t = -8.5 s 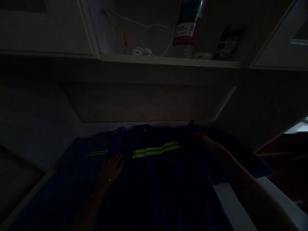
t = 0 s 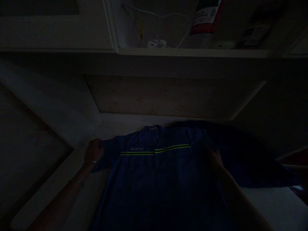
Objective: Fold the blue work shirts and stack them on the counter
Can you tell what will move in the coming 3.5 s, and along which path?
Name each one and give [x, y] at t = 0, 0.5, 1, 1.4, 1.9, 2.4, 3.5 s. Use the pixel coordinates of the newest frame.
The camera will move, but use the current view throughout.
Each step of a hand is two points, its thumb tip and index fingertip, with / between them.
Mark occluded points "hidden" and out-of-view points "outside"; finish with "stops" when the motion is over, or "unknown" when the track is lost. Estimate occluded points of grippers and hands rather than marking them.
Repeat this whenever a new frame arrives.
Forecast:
blue work shirt with thin yellow stripes: [159, 183] [156, 172] [154, 163] [150, 161] [149, 166] [151, 173] [156, 171]
left hand: [102, 146]/[102, 141] [133, 134]/[131, 134] [136, 133]/[136, 132] [133, 132]/[132, 127] [102, 139]/[100, 142] [112, 131]/[112, 130] [136, 143]/[135, 138]
right hand: [208, 146]/[213, 144] [167, 125]/[167, 124] [162, 122]/[162, 121] [159, 129]/[157, 123] [150, 157]/[147, 151] [150, 157]/[148, 151] [197, 127]/[199, 126]

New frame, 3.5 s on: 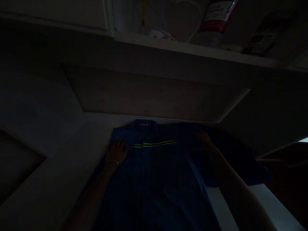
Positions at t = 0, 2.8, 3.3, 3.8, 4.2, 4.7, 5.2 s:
blue work shirt with thin yellow stripes: [149, 176] [144, 176] [161, 164] [210, 151] [202, 156] stops
left hand: [128, 147]/[126, 141] [108, 181]/[110, 182] [133, 155]/[124, 150] [184, 141]/[177, 138] [192, 170]/[189, 159] [173, 190]/[172, 177] [109, 218]/[110, 203]
right hand: [192, 130]/[193, 129] [174, 146]/[175, 150] [194, 130]/[189, 129] [250, 138]/[254, 136] [219, 156]/[215, 151] [212, 166]/[209, 158] [169, 205]/[160, 199]

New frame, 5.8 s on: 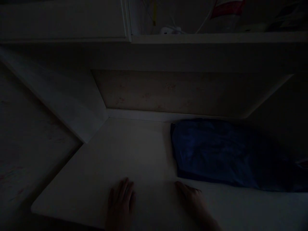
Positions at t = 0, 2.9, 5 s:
blue work shirt with thin yellow stripes: [221, 154] [233, 190] [121, 156]
left hand: [132, 195]/[133, 183] [184, 161]/[186, 155] [106, 127]/[107, 125]

